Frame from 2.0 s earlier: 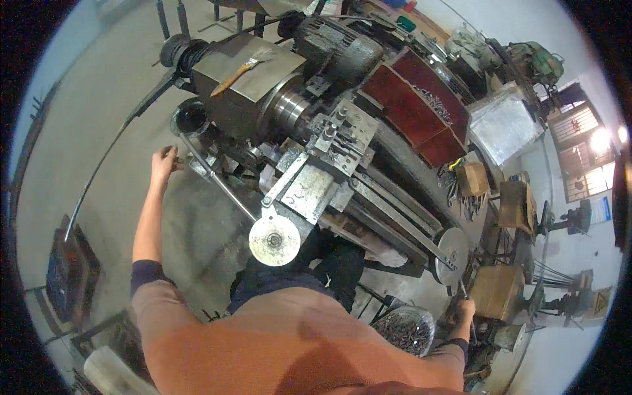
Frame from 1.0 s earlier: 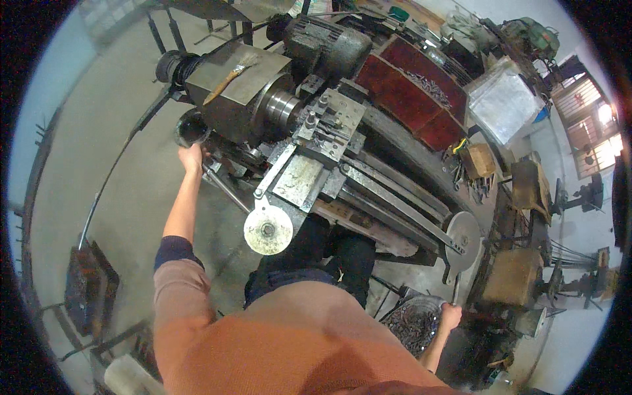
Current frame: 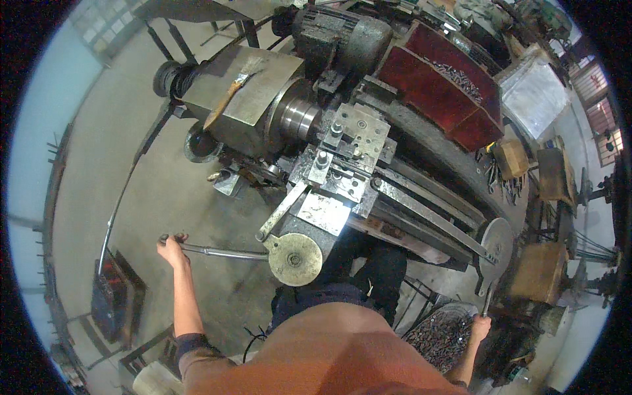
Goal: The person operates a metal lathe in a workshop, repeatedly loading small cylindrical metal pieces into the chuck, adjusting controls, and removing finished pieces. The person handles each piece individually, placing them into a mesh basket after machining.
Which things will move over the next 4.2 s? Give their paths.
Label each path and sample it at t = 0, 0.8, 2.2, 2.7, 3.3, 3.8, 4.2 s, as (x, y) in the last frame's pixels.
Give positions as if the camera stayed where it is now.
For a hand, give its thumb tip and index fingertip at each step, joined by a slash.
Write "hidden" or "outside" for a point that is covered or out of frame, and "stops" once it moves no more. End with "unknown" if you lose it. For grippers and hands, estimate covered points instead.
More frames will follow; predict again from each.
long curved collet lever: (130, 173) (130, 173) (127, 176) (150, 202) (131, 220) (131, 220) (144, 219)
steel lever with gray disc: (486, 308) (507, 300) (514, 314) stops
left hand: (171, 236)/(168, 233) (171, 231)/(168, 233) (122, 179)/(117, 174) (161, 222)/(150, 224) (305, 163)/(311, 167) (162, 184)/(163, 177) (153, 230)/(147, 233)
right hand: (478, 315)/(482, 320) (504, 296)/(509, 300) (345, 131)/(340, 115) (319, 125)/(321, 118) (323, 197)/(307, 177) (323, 129)/(325, 122) (316, 121)/(325, 114)

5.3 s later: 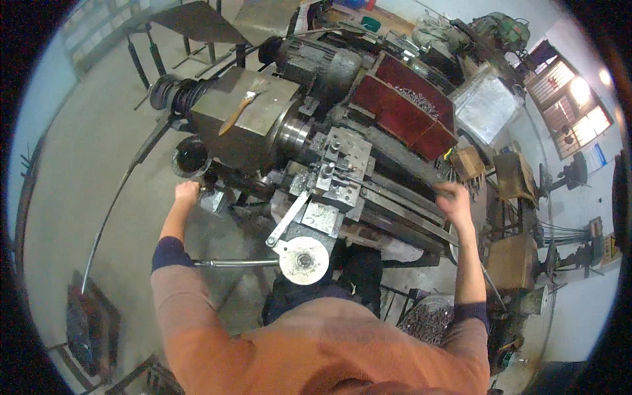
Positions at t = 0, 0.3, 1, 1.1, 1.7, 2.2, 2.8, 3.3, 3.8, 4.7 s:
steel lever with brass disc: (232, 263) (232, 263) (223, 261) (224, 258) (230, 245) (241, 223) (238, 213) (231, 215) stops
long curved collet lever: (121, 184) (121, 184) (121, 184) (121, 184) (121, 184) (121, 184) (121, 184) (121, 184) (121, 184) (150, 216)
steel lever with gray disc: (493, 286) (483, 260) (465, 291) (463, 290) (473, 288) (464, 290) (490, 289) stops
lathe carriage with tool block: (341, 170) (341, 170) (336, 166) (338, 166) (334, 164) (342, 154) (345, 155) (341, 152) stops
left hand: (200, 189)/(201, 189) (184, 212)/(179, 202) (158, 230)/(159, 232) (159, 224)/(159, 225) (171, 213)/(174, 213) (200, 178)/(202, 177) (197, 177)/(197, 178) (213, 193)/(205, 195) (202, 205)/(198, 200) (164, 236)/(151, 233)
right hand: (441, 202)/(440, 188) (480, 258)/(482, 254) (457, 299)/(463, 297) (456, 298)/(461, 296) (469, 289)/(474, 287) (459, 294)/(464, 298) (477, 275)/(485, 273) (445, 289)/(450, 285) (453, 208)/(458, 194) (336, 180)/(325, 166)

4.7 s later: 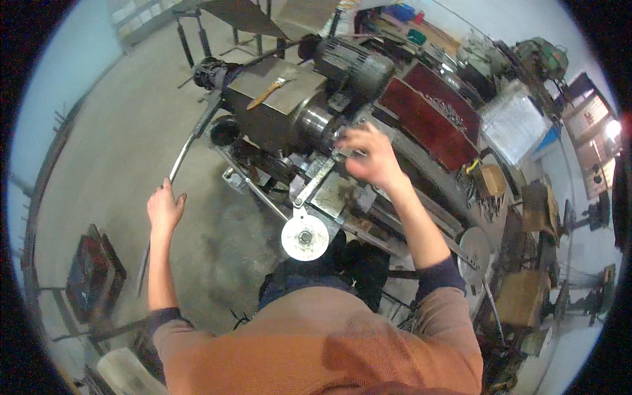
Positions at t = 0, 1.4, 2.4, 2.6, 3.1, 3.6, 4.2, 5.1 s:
long curved collet lever: (175, 170) (176, 169) (176, 169) (176, 169) (176, 169) (176, 169) (181, 151) (147, 142)
small metal cylinder: (338, 135) (448, 130) hidden hidden hidden hidden hidden hidden
small metal cylinder: hidden hidden hidden (439, 324) (414, 244) (380, 216) (331, 134) (336, 135)
left hand: (184, 191)/(172, 186) (290, 178)/(291, 174) (262, 168)/(260, 162) (262, 167)/(259, 160) (387, 220)/(384, 213) (378, 214)/(371, 216) (182, 151)/(183, 142) (128, 157)/(128, 153)
right hand: (349, 163)/(341, 148) (442, 152)/(449, 132) (428, 327)/(433, 327) (432, 326)/(438, 322) (409, 279)/(416, 251) (389, 245)/(378, 225) (340, 140)/(337, 133) (344, 140)/(341, 132)

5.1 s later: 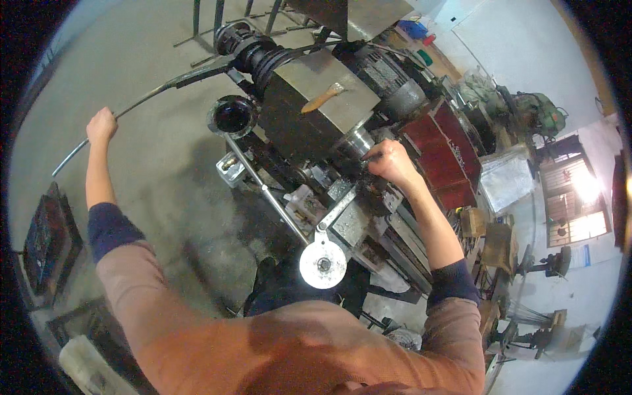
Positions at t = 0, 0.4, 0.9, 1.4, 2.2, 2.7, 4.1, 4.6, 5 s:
steel lever with brass disc: (265, 190) (265, 190) (265, 190) (265, 199) (270, 204) (254, 200) (241, 238) stops
steel lever with gray disc: (460, 336) (460, 336) (460, 336) (445, 329) (434, 330) (448, 341) (456, 332) stops
lathe carriage with tool block: (383, 193) (383, 193) (383, 193) (392, 177) (413, 190) (417, 193) (430, 201) (423, 202) (423, 202)
left hand: (108, 120)/(108, 115) (200, 155)/(195, 147) (209, 165)/(205, 159) (232, 135)/(228, 140) (236, 140)/(237, 141) (207, 143)/(207, 145) (200, 161)/(194, 154) (224, 167)/(220, 159) (194, 141)/(192, 131)
right hand: (372, 166)/(369, 156) (379, 173)/(377, 158) (453, 286)/(457, 281) (436, 330)/(441, 331) (426, 335)/(428, 338) (442, 324)/(445, 325) (442, 324)/(450, 323) (442, 318)/(448, 313) (424, 195)/(427, 178)

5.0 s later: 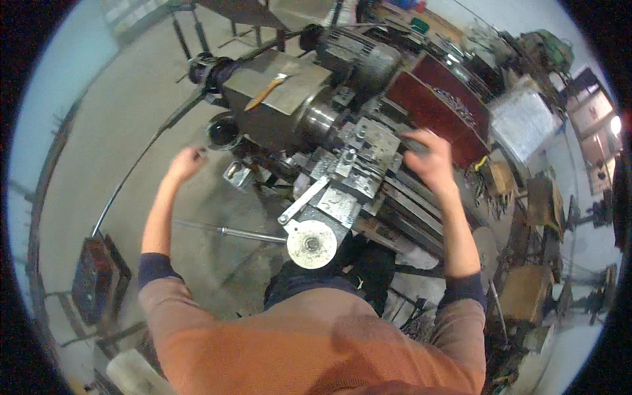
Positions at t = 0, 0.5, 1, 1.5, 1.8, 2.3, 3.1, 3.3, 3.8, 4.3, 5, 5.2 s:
steel lever with brass disc: (229, 231) (229, 231) (229, 231) (229, 231) (229, 231) (229, 231) (229, 231) (229, 231) (229, 231) (234, 233) (236, 228) (253, 204)
long curved collet lever: (142, 155) (161, 180) (153, 206) (153, 206) (153, 206) (162, 182) (142, 157) stops
steel lever with gray disc: (498, 312) (498, 312) (498, 312) (498, 312) (498, 312) (498, 312) (498, 312) (498, 312) (495, 302) (471, 312) (479, 310) (483, 314)
lathe carriage with tool block: (365, 161) (365, 161) (365, 161) (365, 161) (365, 161) (365, 161) (365, 161) (365, 161) (362, 163) (363, 159) (362, 157) (368, 148)
small metal cylinder: hidden hidden (325, 150) (332, 160) (337, 131) (332, 131) hidden hidden hidden hidden hidden hidden
left hand: (193, 164)/(190, 156) (165, 196)/(152, 203) (311, 150)/(324, 162) (329, 164)/(329, 166) (205, 154)/(202, 146) (157, 204)/(152, 203) (207, 166)/(201, 160) (228, 171)/(228, 167) (195, 199)/(190, 193) (176, 198)/(177, 200) (187, 202)/(191, 202) (213, 163)/(217, 166)
right hand: (407, 156)/(404, 137) (330, 132)/(335, 126) (342, 178)/(330, 161) (345, 185)/(336, 168) (343, 137)/(343, 132) (339, 136)/(336, 129) (364, 136)/(358, 123) (442, 188)/(438, 172) (489, 293)/(494, 292) (463, 320)/(468, 319) (474, 310)/(479, 312) (478, 310)/(481, 312)

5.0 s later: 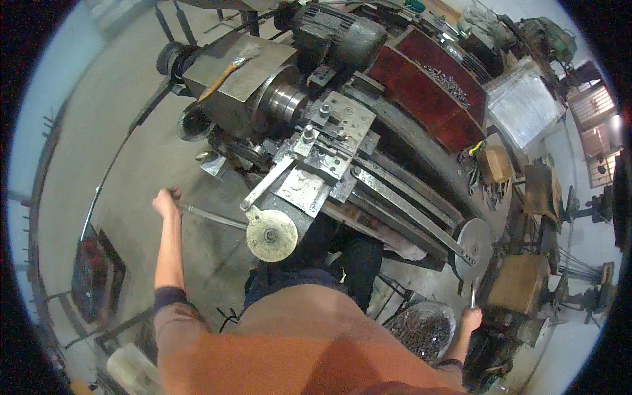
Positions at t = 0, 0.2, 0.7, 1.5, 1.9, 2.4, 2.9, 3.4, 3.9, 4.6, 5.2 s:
steel lever with brass disc: (209, 215) (225, 190) (226, 189) (218, 176) stops
long curved collet lever: (118, 153) (118, 153) (118, 153) (118, 153) (118, 153) (118, 153) (129, 156) (137, 174) (147, 182) stops
steel lever with gray disc: (472, 308) (476, 312) (463, 307) (492, 309) stops
small metal cylinder: hidden hidden hidden hidden hidden hidden hidden (321, 155) (370, 255) (365, 251) (470, 102)
left hand: (167, 190)/(172, 190) (192, 151)/(196, 153) (200, 144)/(203, 146) (209, 163)/(204, 158) (221, 160)/(214, 161) (204, 164)/(200, 162) (125, 173)/(116, 173) (164, 191)/(158, 178) (362, 258)/(375, 249) (360, 253)/(368, 245) (260, 171)/(262, 168)
right hand: (469, 307)/(474, 309) (472, 306)/(476, 308) (457, 312)/(462, 315) (433, 304)/(442, 298) (436, 297)/(442, 291) (439, 205)/(447, 185) (299, 120)/(304, 112) (337, 193)/(324, 168) (370, 283)/(367, 262) (364, 284)/(361, 261) (458, 127)/(465, 108)

